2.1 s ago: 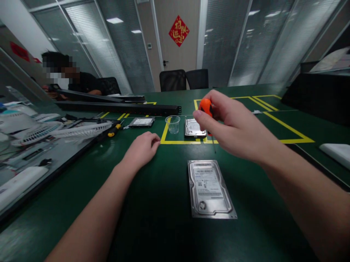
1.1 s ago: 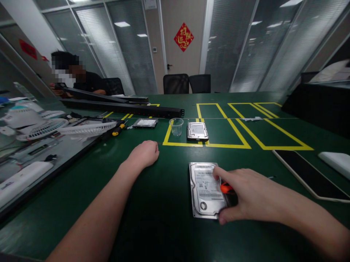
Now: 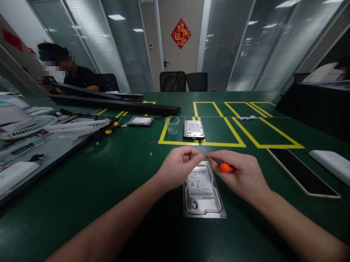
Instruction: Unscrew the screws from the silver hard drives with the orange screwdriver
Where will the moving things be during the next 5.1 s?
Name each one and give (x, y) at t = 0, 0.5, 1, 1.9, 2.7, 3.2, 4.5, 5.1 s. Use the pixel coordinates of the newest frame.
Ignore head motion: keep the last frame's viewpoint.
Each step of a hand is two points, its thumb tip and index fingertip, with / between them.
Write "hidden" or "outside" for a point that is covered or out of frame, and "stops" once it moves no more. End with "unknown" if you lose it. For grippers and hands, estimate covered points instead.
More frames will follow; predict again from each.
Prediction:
orange and black screwdriver: (228, 167) (223, 164) (222, 164) (223, 164) (228, 161) (238, 125) (227, 137) (221, 136)
left hand: (205, 156)/(202, 159) (179, 140)/(178, 144) (178, 140)/(178, 143) (178, 139)/(177, 142) (177, 139)/(176, 142) (178, 139)/(176, 143) (180, 141)/(178, 145) (217, 155)/(217, 153)
right hand: (212, 161)/(205, 160) (215, 164)/(208, 164) (216, 163)/(208, 163) (217, 165)/(208, 164) (217, 162)/(214, 160) (235, 122)/(233, 120) (225, 132)/(224, 129) (217, 133)/(217, 123)

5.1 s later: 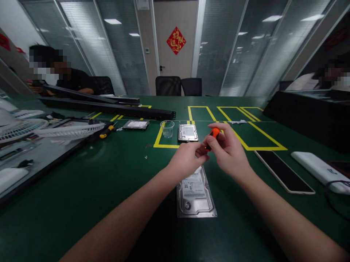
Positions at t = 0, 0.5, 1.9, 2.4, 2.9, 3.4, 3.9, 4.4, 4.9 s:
orange and black screwdriver: (211, 140) (213, 140) (212, 142) (214, 142) (215, 142) (217, 142) (217, 143) (214, 141) (214, 141)
left hand: (209, 157)/(209, 156) (207, 156)/(208, 157) (206, 156)/(209, 157) (194, 176)/(197, 174) (196, 185)/(199, 185) stops
right hand: (207, 137)/(208, 128) (209, 134)/(213, 130) (214, 134)/(209, 127) (216, 132)/(211, 129) (214, 134)/(212, 129) (211, 135)/(218, 131) (209, 139)/(218, 133) (215, 135)/(214, 131) (218, 134)/(213, 127)

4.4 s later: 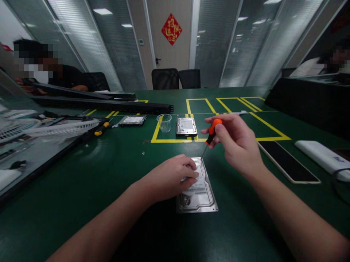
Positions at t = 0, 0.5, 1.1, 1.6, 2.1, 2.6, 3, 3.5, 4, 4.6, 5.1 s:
left hand: (196, 180)/(198, 181) (196, 180)/(198, 181) (196, 180)/(197, 181) (196, 179)/(197, 182) (195, 179)/(197, 182) (196, 179)/(197, 181) (196, 179)/(198, 181) (196, 179)/(197, 182) (196, 179)/(197, 181) (196, 179)/(197, 181) (166, 148)/(166, 148)
right hand: (214, 125)/(213, 121) (218, 124)/(212, 117) (219, 124)/(212, 118) (221, 124)/(213, 118) (215, 127)/(215, 122) (213, 128)/(220, 120) (211, 129)/(223, 124) (213, 128)/(218, 124) (218, 126)/(213, 120) (217, 127)/(214, 121) (215, 129)/(212, 119)

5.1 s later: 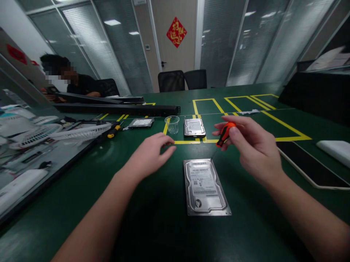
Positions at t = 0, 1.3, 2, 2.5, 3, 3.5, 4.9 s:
orange and black screwdriver: (224, 135) (234, 139) (202, 201) (218, 169) (221, 160) stops
silver hard drive with white label: (205, 186) (205, 186) (203, 183) (208, 178) stops
left hand: (174, 149)/(174, 149) (154, 149)/(152, 153) (176, 152)/(174, 155) (184, 161)/(186, 161) (191, 178)/(193, 178) (192, 181)/(194, 179) (192, 177)/(193, 177)
right hand: (226, 130)/(222, 120) (222, 148)/(220, 140) (196, 216)/(194, 203) (201, 179)/(201, 169) (204, 162)/(210, 164) stops

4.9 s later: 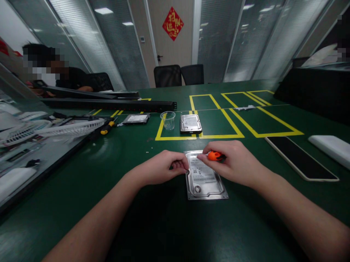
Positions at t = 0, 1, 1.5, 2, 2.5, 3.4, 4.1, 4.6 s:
orange and black screwdriver: (216, 156) (216, 156) (216, 156) (235, 137) (209, 145) (202, 150) (184, 144) (183, 147)
right hand: (200, 159)/(206, 160) (200, 159)/(206, 160) (200, 159)/(206, 160) (225, 146)/(218, 131) (211, 145)/(209, 135) (200, 151)/(198, 141) (186, 133)/(175, 129) (185, 137)/(174, 128)

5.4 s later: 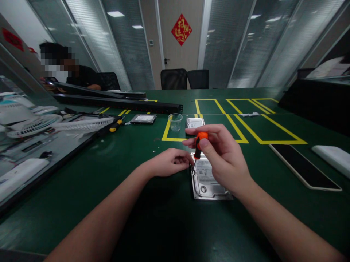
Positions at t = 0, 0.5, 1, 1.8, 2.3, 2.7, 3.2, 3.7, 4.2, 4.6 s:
right hand: (200, 141)/(195, 132) (201, 140)/(194, 132) (203, 142)/(193, 134) (198, 147)/(198, 133) (199, 146)/(195, 134) (200, 147)/(192, 136) (196, 149)/(196, 135) (196, 150)/(195, 136) (198, 148)/(198, 136) (203, 145)/(191, 135)

